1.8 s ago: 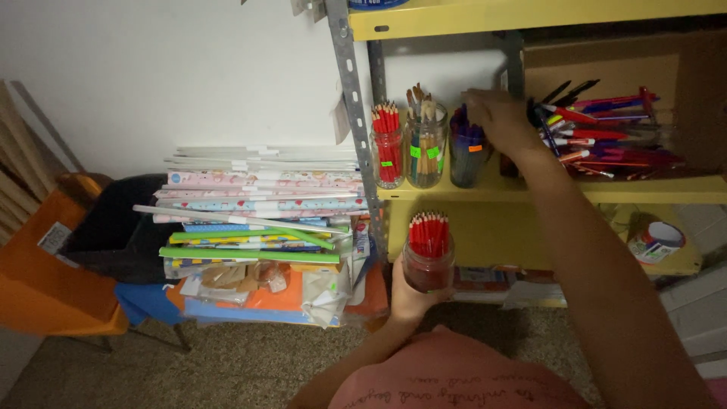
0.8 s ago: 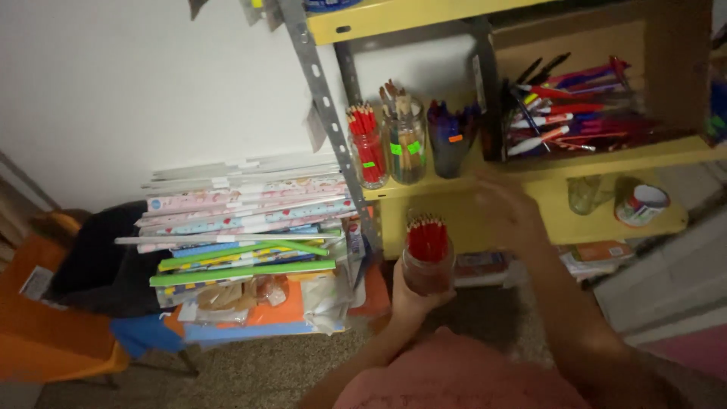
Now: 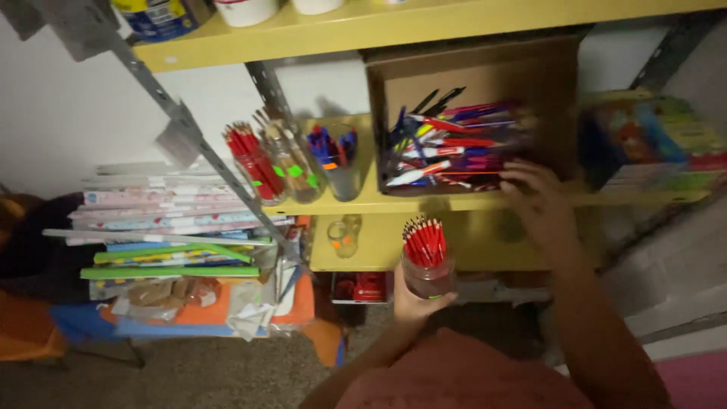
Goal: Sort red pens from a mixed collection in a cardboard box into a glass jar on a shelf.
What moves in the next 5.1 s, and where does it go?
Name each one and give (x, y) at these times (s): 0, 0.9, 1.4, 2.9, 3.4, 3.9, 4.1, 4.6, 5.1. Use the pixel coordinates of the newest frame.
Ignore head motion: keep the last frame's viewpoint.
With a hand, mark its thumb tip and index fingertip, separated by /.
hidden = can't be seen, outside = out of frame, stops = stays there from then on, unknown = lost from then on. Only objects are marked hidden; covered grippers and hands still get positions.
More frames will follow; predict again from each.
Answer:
glass jar of red pencils: (428, 266) (445, 261) (440, 258) (438, 267) (372, 263) (341, 264) (337, 260) (335, 255) (333, 254)
clear pen with red cap: hidden hidden hidden (466, 134) (383, 146) (344, 115) (346, 115) (341, 125) hidden
left hand: (456, 304)/(419, 259) (480, 297)/(436, 254) (472, 293)/(428, 254) (477, 298)/(422, 255) (401, 301)/(362, 256) (364, 301)/(333, 260) (362, 296)/(328, 253) (360, 291)/(330, 249) (355, 290)/(326, 251)
right hand: (504, 185)/(502, 173) (472, 160)/(469, 155) (456, 175)/(457, 169) (473, 125)/(471, 121) (390, 137)/(391, 131) (338, 110)/(355, 107) (339, 114)/(352, 103) (341, 125)/(332, 100) (342, 120)/(348, 120)

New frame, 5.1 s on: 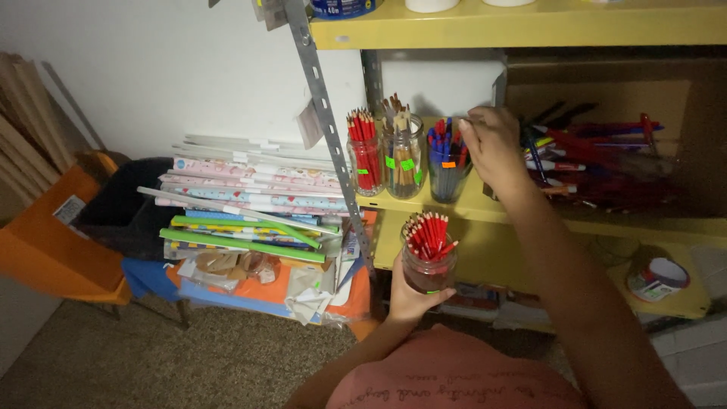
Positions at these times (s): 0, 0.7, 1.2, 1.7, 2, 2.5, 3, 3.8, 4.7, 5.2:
glass jar of red pencils: (428, 258) (445, 273) (510, 287) (565, 301) (544, 295) (520, 289) (521, 288) (533, 290) (456, 281) (412, 275)
clear pen with red cap: hidden hidden hidden hidden hidden hidden hidden (611, 171) (504, 171) (467, 162)
left hand: (449, 299)/(421, 253) (471, 313)/(461, 274) (539, 331)/(518, 281) (598, 348)/(557, 293) (584, 342)/(529, 283) (558, 331)/(503, 280) (560, 329)/(507, 273) (569, 337)/(515, 279) (491, 315)/(438, 273) (439, 312)/(400, 267)
right hand: (462, 123)/(462, 124) (505, 196)/(487, 187) (601, 205)/(590, 199) (666, 205)/(656, 198) (598, 188)/(601, 179) (539, 182)/(546, 175) (538, 180)/(546, 167) (649, 148)/(650, 142) (529, 147)/(533, 139) (507, 138)/(514, 131)

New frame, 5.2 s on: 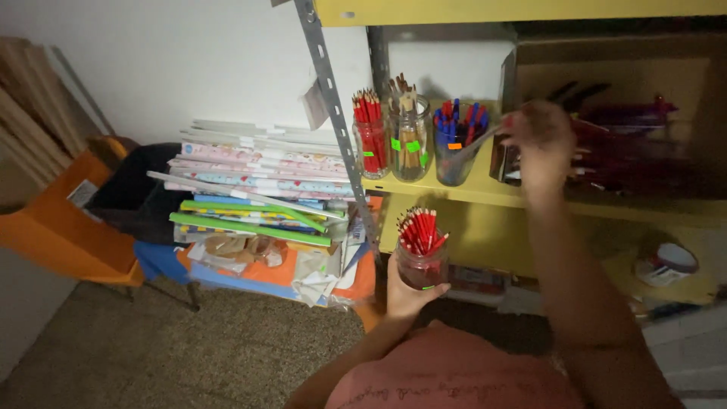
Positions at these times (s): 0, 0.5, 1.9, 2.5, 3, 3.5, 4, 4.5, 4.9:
glass jar of red pencils: (421, 254) (427, 253) (445, 257) (490, 261) (552, 271) (546, 268) (534, 266) (536, 262) (534, 258)
clear pen with red cap: (478, 142) (468, 106) hidden hidden hidden hidden hidden hidden hidden
left hand: (448, 291)/(410, 247) (448, 285)/(418, 236) (463, 299)/(441, 260) (515, 307)/(488, 264) (587, 314)/(537, 266) (583, 312)/(527, 260) (572, 305)/(519, 256) (574, 305)/(523, 256) (574, 299)/(518, 251)
right hand: (519, 117)/(527, 110) (467, 98)/(475, 72) (527, 206)/(513, 197) (554, 219)/(536, 214) (693, 200)/(659, 202) (654, 173)/(649, 168) (608, 171)/(601, 174) (584, 178)/(575, 167) (586, 175)/(580, 170)

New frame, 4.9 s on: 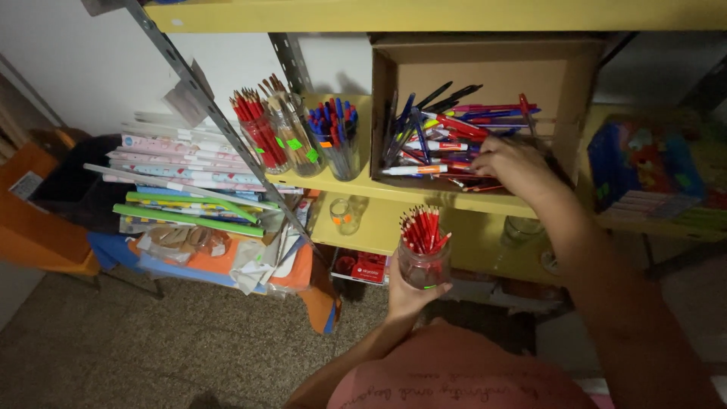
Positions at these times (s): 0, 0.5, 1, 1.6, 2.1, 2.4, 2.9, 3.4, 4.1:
glass jar of red pencils: (425, 252) (424, 254) (429, 257) (434, 261) stops
red pencil: hidden hidden (505, 132) (485, 184) hidden hidden hidden hidden hidden
left hand: (454, 291)/(413, 245) (455, 292)/(413, 245) (458, 296)/(417, 246) (460, 301)/(423, 252) (465, 300)/(423, 249) (464, 301)/(425, 253) (463, 304)/(426, 253) (464, 302)/(425, 251) (458, 302)/(420, 252)
right hand: (478, 172)/(474, 167) (475, 174)/(479, 171) (508, 126)/(510, 115) (487, 176)/(536, 117) (453, 237)/(443, 217) (460, 252)/(450, 205) (431, 239)/(430, 222) (421, 236)/(426, 219) (458, 163)/(464, 162)

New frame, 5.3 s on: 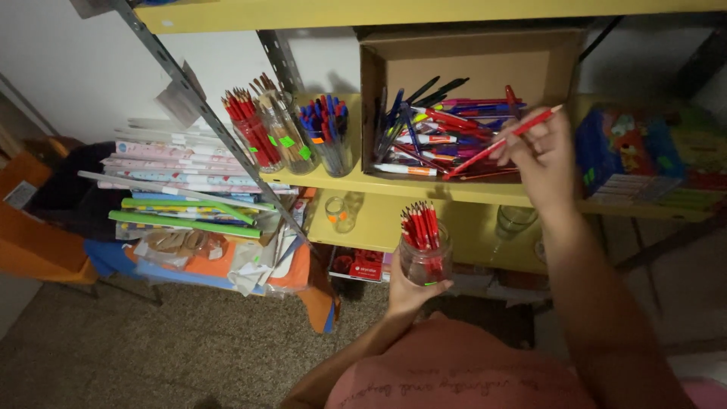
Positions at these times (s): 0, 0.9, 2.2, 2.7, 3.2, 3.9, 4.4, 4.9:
red pencil: (502, 142) (432, 235) hidden hidden hidden hidden hidden hidden
right hand: (511, 135)/(526, 118) (433, 227)/(423, 201) (435, 235)/(430, 207) (460, 241)/(455, 229) (467, 237)/(463, 231) (503, 179)/(506, 171) (509, 158)/(506, 146) (495, 166)/(488, 154)

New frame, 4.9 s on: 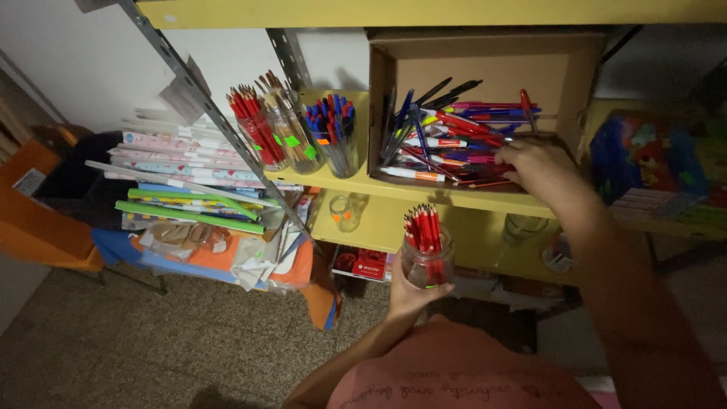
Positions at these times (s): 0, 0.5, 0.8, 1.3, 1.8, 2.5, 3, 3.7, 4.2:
red pencil: hidden hidden hidden hidden (475, 160) (474, 137) (507, 148) (442, 247) hidden
left hand: (456, 293)/(421, 245) (453, 290)/(418, 246) (458, 293)/(421, 245) (458, 297)/(420, 249) (460, 299)/(423, 251) (455, 299)/(418, 248) (459, 302)/(420, 250) (461, 306)/(422, 252) (465, 309)/(424, 254)
right hand: (505, 174)/(499, 162) (504, 162)/(502, 166) (499, 177)/(501, 169) (501, 170)/(494, 148) (498, 169)/(497, 157) (503, 148)/(501, 140) (496, 166)/(496, 147) (442, 247)/(442, 233) (444, 238)/(443, 218)

